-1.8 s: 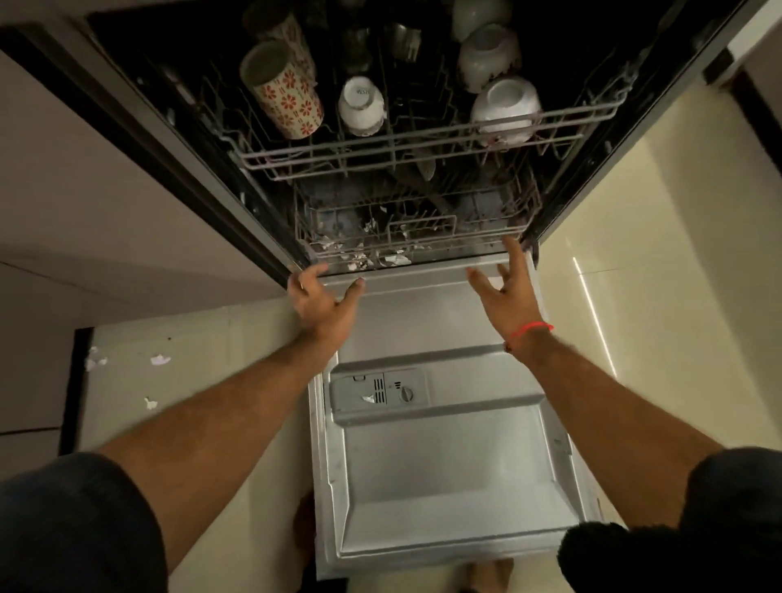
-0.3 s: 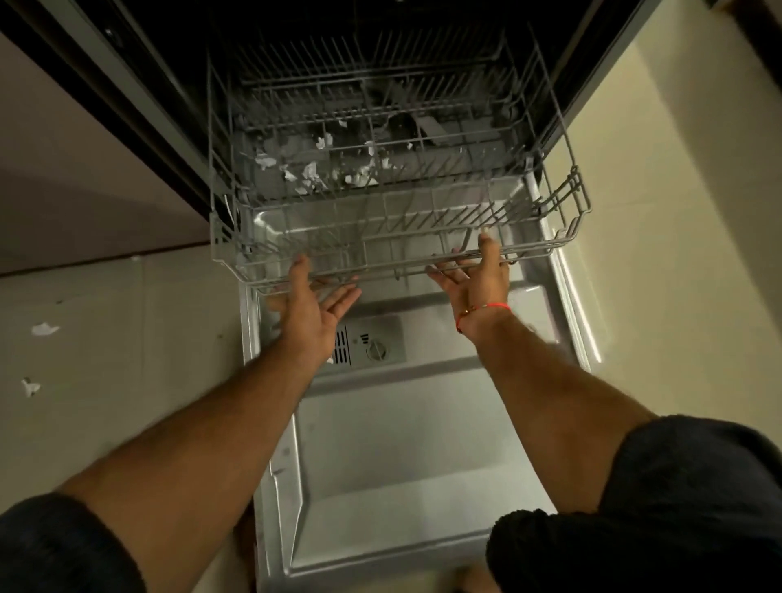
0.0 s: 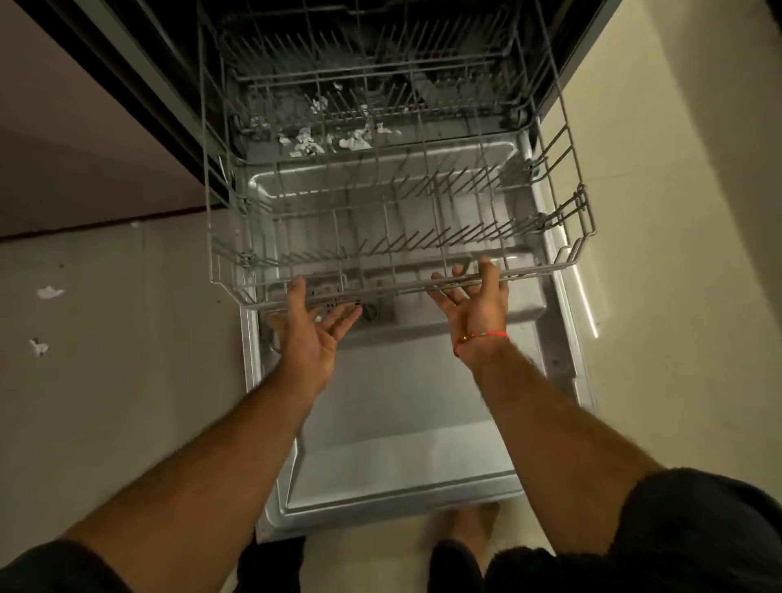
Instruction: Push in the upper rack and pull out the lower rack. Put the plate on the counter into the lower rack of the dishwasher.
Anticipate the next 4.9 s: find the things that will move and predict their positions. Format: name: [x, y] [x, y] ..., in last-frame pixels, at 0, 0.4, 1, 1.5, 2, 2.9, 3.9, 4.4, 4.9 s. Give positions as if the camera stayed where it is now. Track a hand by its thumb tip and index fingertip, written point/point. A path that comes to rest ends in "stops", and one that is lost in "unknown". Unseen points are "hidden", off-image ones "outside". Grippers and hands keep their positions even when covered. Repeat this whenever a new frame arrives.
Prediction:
grey wire lower dishwasher rack: [393, 165] [402, 217] [409, 289] [410, 302] [406, 264] stops
left hand: [311, 283]/[313, 289] [318, 359]/[330, 365] [331, 437]/[340, 437] [329, 460]/[327, 455] outside unknown
right hand: [472, 264]/[474, 268] [489, 333]/[491, 330] [511, 405]/[498, 397] [517, 428]/[503, 425] outside unknown

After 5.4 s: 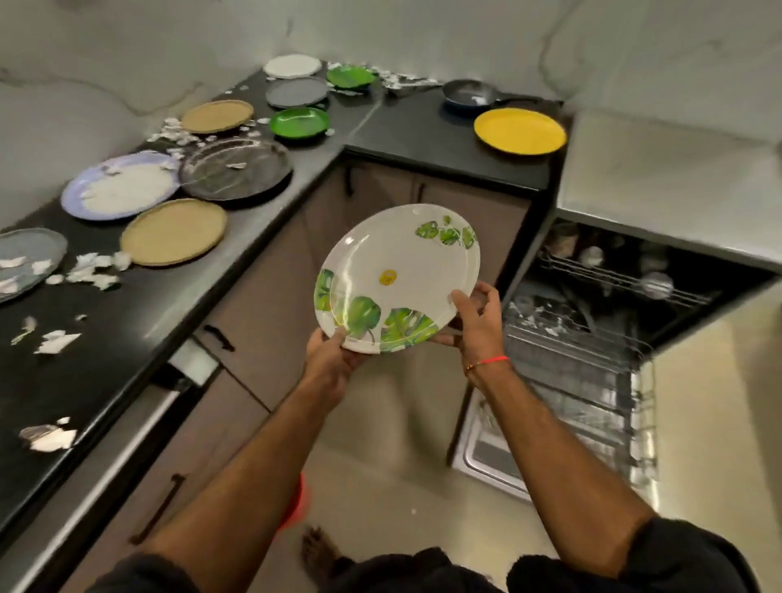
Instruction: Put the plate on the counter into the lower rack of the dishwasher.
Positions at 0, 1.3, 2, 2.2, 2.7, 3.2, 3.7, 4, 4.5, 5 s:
white plate with green leaf pattern: [396, 279] [700, 435] [666, 430] [678, 429] [665, 422] stops
black marble-patterned plate: [235, 169] [235, 169] [235, 169] [235, 169] [235, 169] [235, 169] [235, 169] [235, 169] [227, 155] [261, 152]
left hand: [354, 334]/[356, 327] [655, 457]/[646, 453] [648, 447]/[643, 446] [651, 438]/[646, 436] [595, 402]/[588, 398] [377, 352]/[375, 343] [223, 319]/[204, 300] [212, 252]/[199, 240] [199, 193]/[187, 193] [227, 172]/[225, 170]
right hand: [458, 303]/[469, 292] [717, 478]/[724, 456] [671, 459]/[677, 454] [680, 458]/[698, 451] [625, 411]/[619, 396] [405, 338]/[398, 322] [255, 270]/[242, 251] [255, 208]/[260, 203] [251, 174]/[252, 174] [291, 150]/[292, 153]

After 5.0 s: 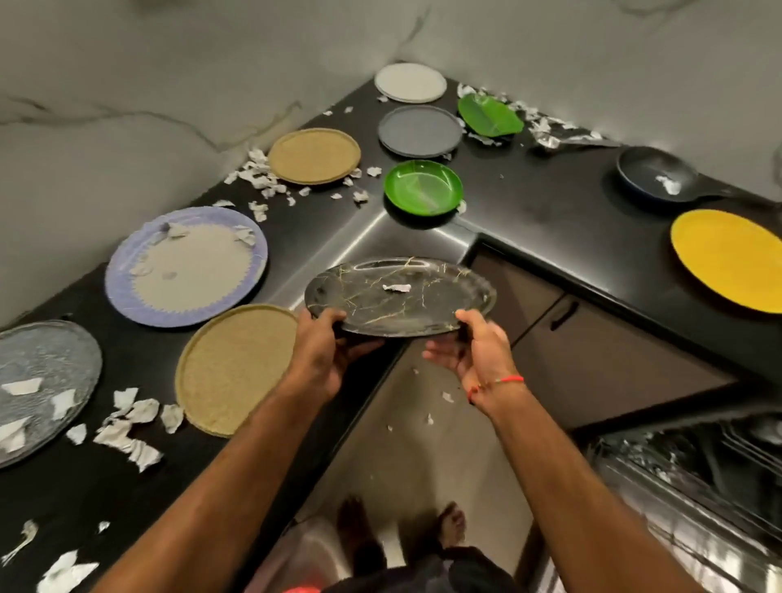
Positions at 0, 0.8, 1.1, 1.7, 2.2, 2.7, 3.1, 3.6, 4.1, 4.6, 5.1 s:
black marble-patterned plate: [400, 297] [565, 351] [681, 479] outside outside outside outside outside outside outside outside
left hand: [343, 319]/[337, 304] [506, 424]/[495, 408] [617, 509]/[591, 476] outside outside outside outside outside outside outside outside
right hand: [452, 313]/[452, 315] [665, 403]/[657, 391] outside outside outside outside outside outside outside outside outside

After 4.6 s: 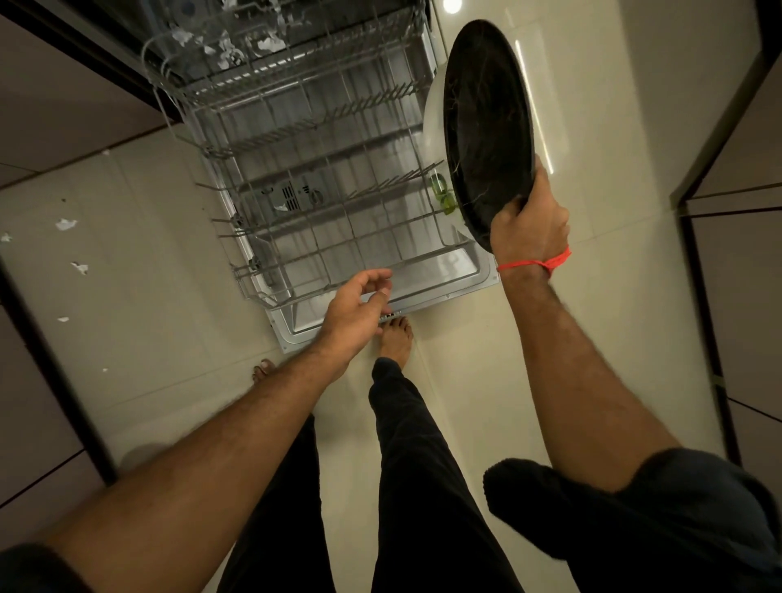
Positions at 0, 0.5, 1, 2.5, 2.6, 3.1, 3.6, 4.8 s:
black marble-patterned plate: [489, 134] [465, 152] [463, 149] hidden hidden hidden hidden [472, 160]
left hand: [385, 288]/[390, 271] [382, 291]/[386, 275] [379, 290]/[383, 276] outside outside outside outside outside
right hand: [523, 201]/[541, 150] [498, 195]/[507, 156] [488, 225]/[495, 212] outside unknown

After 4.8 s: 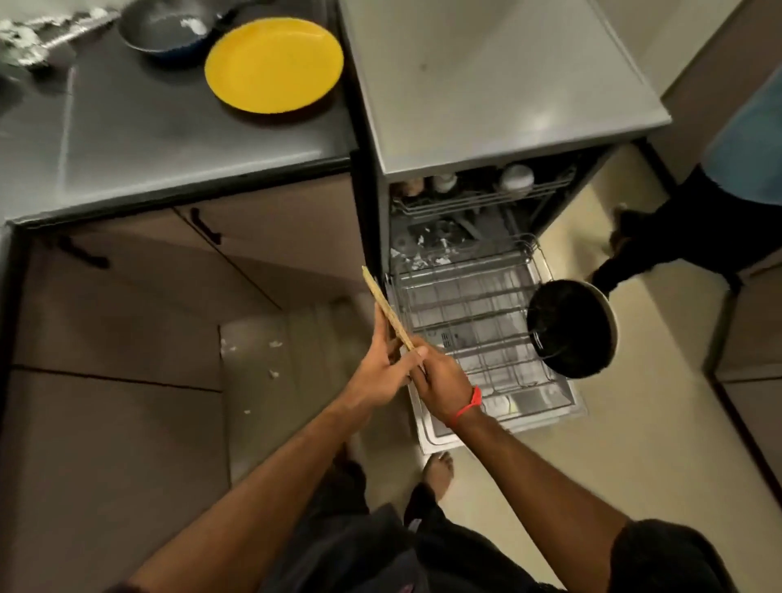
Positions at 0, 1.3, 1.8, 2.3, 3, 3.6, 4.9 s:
tan round plate: [390, 313] [405, 284] [407, 294] stops
yellow plate: outside outside outside outside outside outside [397, 367]
left hand: [419, 351]/[383, 301] [402, 291]/[389, 284] [354, 333]/[340, 313] [67, 577]/[13, 567] outside outside [374, 369]/[352, 336]
right hand: [406, 356]/[398, 329] [402, 315]/[407, 294] [372, 326]/[360, 316] [95, 524]/[49, 537] outside outside [426, 416]/[431, 399]

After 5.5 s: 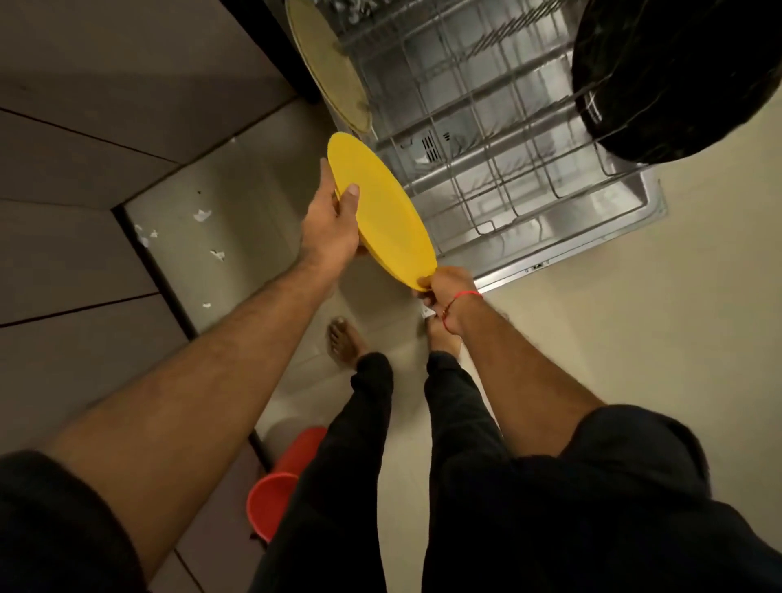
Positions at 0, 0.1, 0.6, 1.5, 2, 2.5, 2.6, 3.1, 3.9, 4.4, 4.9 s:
yellow plate: [382, 212] [381, 205] [394, 188] [390, 179] [400, 166] [382, 153] [385, 151] [374, 196] [391, 154] [409, 166] [386, 174]
left hand: [353, 187]/[322, 161] [350, 174]/[321, 152] [387, 149]/[354, 120] [388, 130]/[375, 141] [355, 219]/[330, 196] [280, 286]/[279, 259] [314, 273]/[312, 250] [369, 217]/[343, 209] [403, 185]/[383, 154] [387, 190]/[394, 191] [390, 183]/[375, 169]
right hand: [423, 289]/[423, 284] [420, 283]/[419, 280] [431, 277]/[422, 273] [430, 252]/[423, 248] [425, 223]/[415, 201] [387, 196]/[409, 162] [381, 180]/[414, 145] [403, 262]/[394, 245] [400, 238]/[400, 204] [444, 238]/[438, 237] [419, 239]/[412, 234]

